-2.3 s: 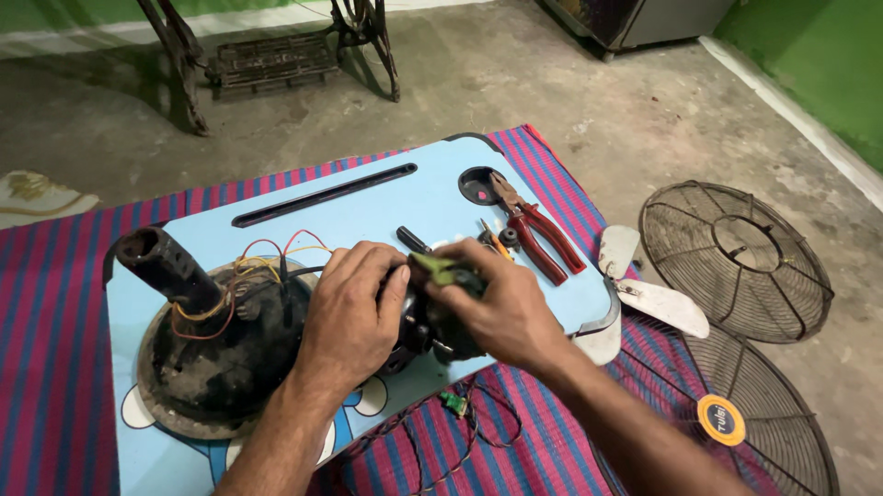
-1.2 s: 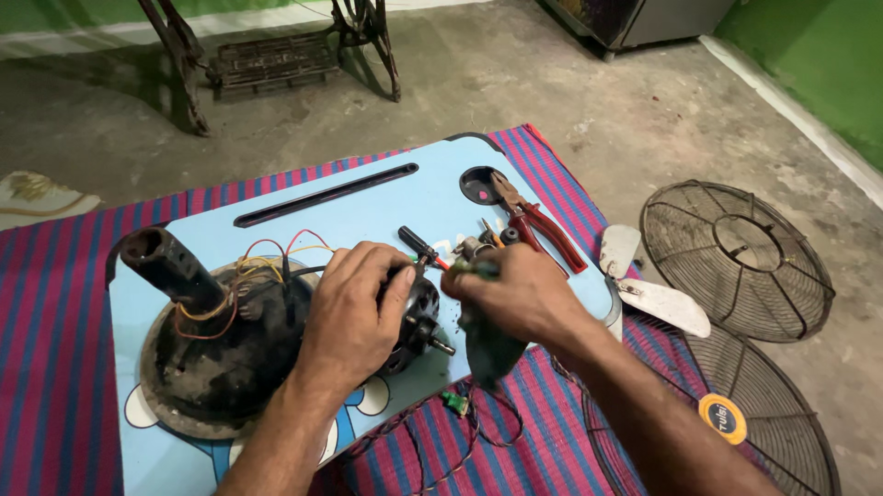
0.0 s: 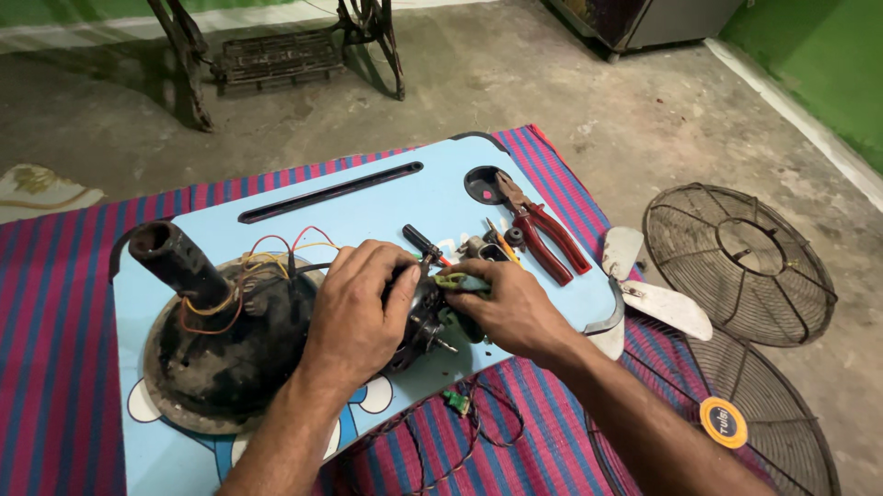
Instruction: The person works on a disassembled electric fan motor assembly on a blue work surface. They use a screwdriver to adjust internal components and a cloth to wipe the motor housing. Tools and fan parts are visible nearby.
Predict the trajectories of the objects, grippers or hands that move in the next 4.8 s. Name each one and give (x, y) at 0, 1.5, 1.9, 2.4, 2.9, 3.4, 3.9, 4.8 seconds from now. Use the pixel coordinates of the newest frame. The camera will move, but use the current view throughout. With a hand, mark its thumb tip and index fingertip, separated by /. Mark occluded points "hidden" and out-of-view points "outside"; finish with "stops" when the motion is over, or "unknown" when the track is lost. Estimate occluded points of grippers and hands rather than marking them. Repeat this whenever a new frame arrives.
green patterned cloth: (464, 296) (466, 299) (482, 296) (474, 202) (433, 187) (432, 197) (430, 201) (437, 196)
left hand: (415, 271)/(410, 268) (416, 274)/(412, 271) (417, 272)/(413, 268) (413, 272)/(410, 270) (413, 271)/(410, 267) (415, 272)/(411, 268) (411, 270)/(410, 268) (424, 289)/(418, 274)
right hand: (451, 300)/(445, 279) (439, 273)/(431, 273) (469, 259)/(467, 282) (477, 207)/(470, 171) (446, 201)/(446, 174) (447, 206)/(426, 178) (458, 194)/(429, 183) (445, 269)/(426, 249)

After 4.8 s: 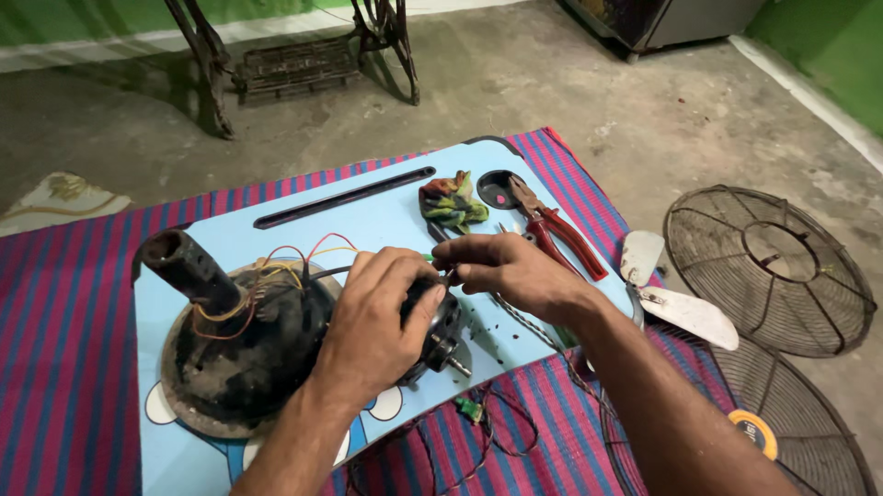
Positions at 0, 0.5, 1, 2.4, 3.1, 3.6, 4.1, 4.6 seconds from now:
black fan motor: (428, 325) (424, 317) (415, 316) stops
left hand: (437, 295)/(431, 279) (454, 326)/(425, 282) (444, 361)/(400, 274) (443, 356)/(403, 273) stops
right hand: (459, 273)/(439, 252) (457, 276)/(439, 262) (460, 277)/(444, 263) (462, 276)/(450, 260) (466, 276)/(454, 261) stops

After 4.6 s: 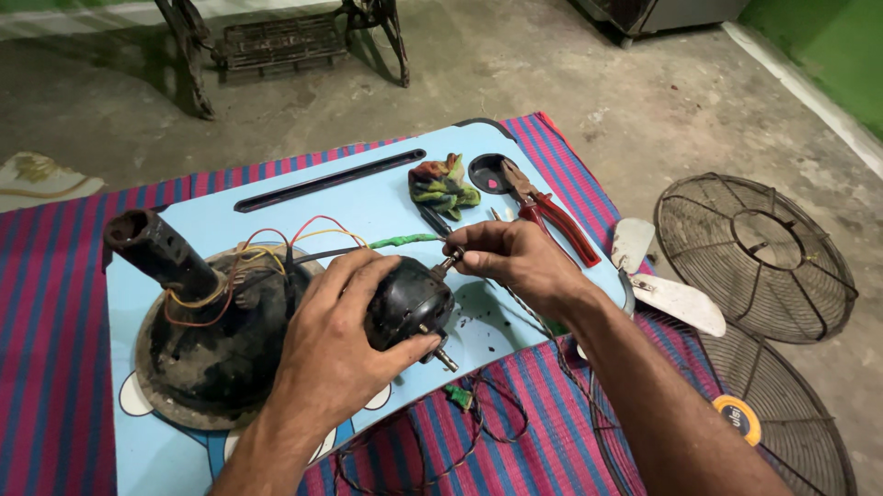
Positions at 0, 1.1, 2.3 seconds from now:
black fan motor: (407, 303) (407, 304) (385, 296)
left hand: (430, 347)/(392, 262) (429, 344)/(387, 263) (399, 307)/(362, 238)

